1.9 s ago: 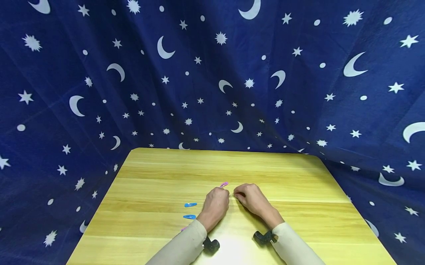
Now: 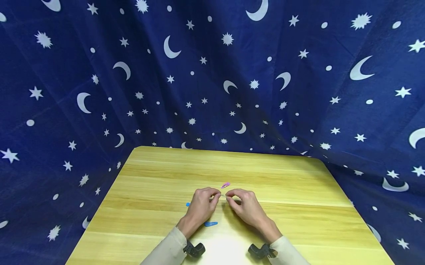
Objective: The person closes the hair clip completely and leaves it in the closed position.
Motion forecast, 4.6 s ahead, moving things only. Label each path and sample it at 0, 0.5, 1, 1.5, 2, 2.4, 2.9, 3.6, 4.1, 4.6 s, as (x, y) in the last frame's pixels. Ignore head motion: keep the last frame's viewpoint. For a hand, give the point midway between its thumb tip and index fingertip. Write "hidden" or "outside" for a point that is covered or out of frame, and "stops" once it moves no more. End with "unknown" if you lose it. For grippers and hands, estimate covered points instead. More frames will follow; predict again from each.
white snap hair clip: (223, 195) (222, 195) (222, 197) (221, 198) (222, 198) (222, 198) (221, 199) (218, 201) (216, 210) (214, 214)
left hand: (225, 196) (224, 195) (224, 198) (224, 199) (225, 199) (225, 200) (223, 201) (219, 205) (218, 212) (216, 216)
right hand: (231, 200) (229, 198) (229, 201) (228, 202) (229, 202) (228, 202) (227, 202) (225, 206) (223, 213) (221, 218)

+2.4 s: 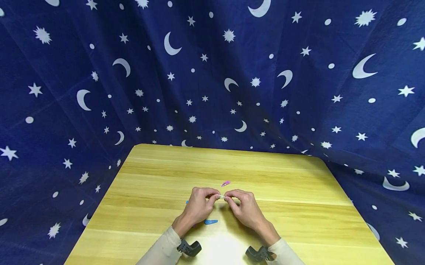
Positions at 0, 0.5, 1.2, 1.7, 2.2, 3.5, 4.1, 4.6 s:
white snap hair clip: (222, 197) (221, 197) (218, 200) (216, 208) (214, 212) stops
left hand: (225, 198) (223, 200) (220, 203) (219, 210) (216, 215) (216, 214) (220, 202) (222, 194)
right hand: (229, 200) (228, 201) (225, 204) (223, 211) (222, 216) (221, 214) (228, 204) (231, 197)

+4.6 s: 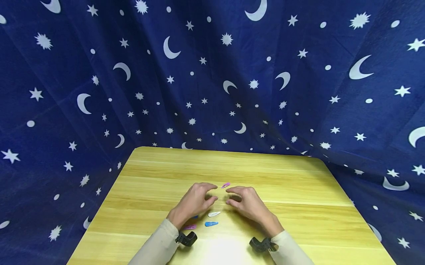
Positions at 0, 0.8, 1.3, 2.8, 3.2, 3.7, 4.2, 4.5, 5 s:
left hand: (222, 195) (226, 188) (227, 187) (231, 190) (230, 192) (230, 191) stops
right hand: (231, 198) (234, 190) (235, 187) (232, 187) (232, 188) (232, 189) stops

